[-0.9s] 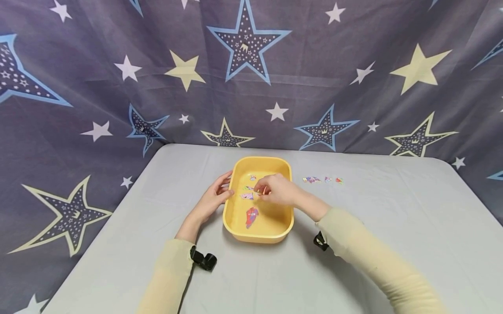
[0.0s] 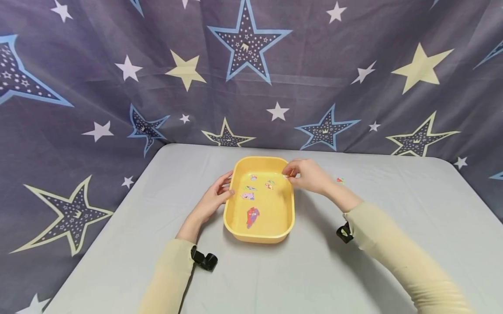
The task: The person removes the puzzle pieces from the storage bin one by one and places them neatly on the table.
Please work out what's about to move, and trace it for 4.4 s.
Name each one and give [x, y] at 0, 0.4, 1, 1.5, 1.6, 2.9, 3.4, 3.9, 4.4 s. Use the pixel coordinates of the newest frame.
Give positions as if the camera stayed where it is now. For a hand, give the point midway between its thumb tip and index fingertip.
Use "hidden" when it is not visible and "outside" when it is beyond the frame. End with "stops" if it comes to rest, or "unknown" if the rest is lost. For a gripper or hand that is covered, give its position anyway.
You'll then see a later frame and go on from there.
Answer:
small orange and green puzzle piece: [288, 177] [302, 174] [323, 177] [335, 178] [338, 178] [349, 181] [350, 180] hidden hidden
right hand: [281, 176] [297, 174] [320, 174] [332, 175] [333, 175] [344, 180] [345, 179] [331, 174] [310, 175]

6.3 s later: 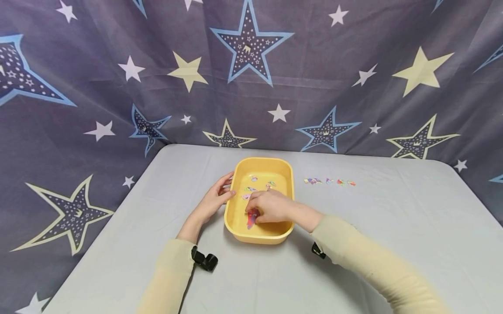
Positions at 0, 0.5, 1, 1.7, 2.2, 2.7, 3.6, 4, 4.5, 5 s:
large red puzzle piece: [252, 218] [252, 220] [251, 221] [258, 204] [270, 191] [285, 182] [310, 178] [314, 184] [313, 189] [314, 189]
right hand: [246, 216] [246, 219] [247, 220] [254, 203] [265, 191] [280, 183] [305, 180] [310, 185] [310, 190] [310, 190]

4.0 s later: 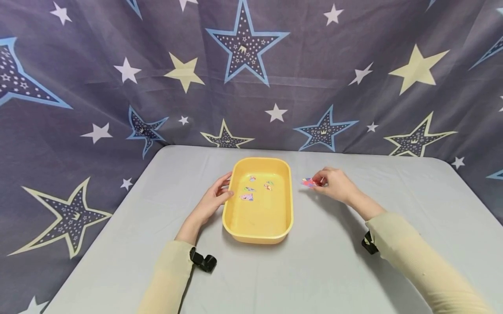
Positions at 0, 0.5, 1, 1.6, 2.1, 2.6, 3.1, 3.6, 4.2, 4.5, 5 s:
right hand: [308, 184] [308, 189] [308, 190] [306, 181] [291, 172] [270, 175] [250, 186] [244, 198] stops

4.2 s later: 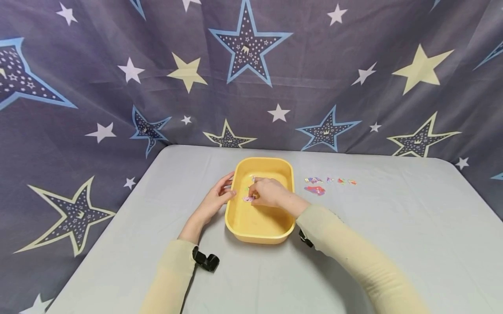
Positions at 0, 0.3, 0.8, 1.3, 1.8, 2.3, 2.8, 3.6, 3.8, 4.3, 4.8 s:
lilac and white puzzle piece: [249, 199] [248, 199] [250, 197] [256, 191] [269, 184] [284, 174] [308, 174] [327, 182] [330, 185] [332, 190] [333, 190]
right hand: [247, 201] [247, 200] [248, 197] [256, 190] [267, 183] [283, 174] [308, 174] [326, 182] [328, 186] [330, 191] [329, 187]

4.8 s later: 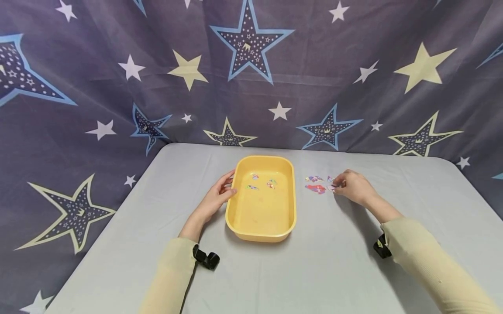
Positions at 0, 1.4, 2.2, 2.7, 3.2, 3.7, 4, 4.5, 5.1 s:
small green and blue puzzle piece: [253, 187] [253, 187] [253, 187] [251, 188] [249, 193] [252, 192] [255, 188] [267, 181] [291, 175]
right hand: [329, 186] [270, 169] [249, 187] [247, 191] [249, 192] [252, 190] [254, 185] [266, 179] [290, 174]

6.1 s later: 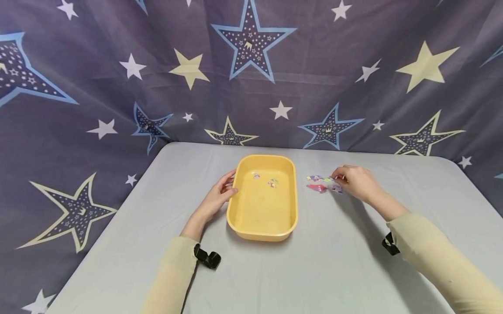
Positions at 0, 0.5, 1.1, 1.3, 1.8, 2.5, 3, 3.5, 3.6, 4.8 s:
small green and blue puzzle piece: [329, 180] [343, 184] [348, 189] [348, 189] hidden hidden hidden [347, 189] stops
right hand: [329, 179] [342, 184] [347, 188] [348, 189] [339, 183] [310, 181] [292, 173] [268, 175] [267, 175] [253, 181]

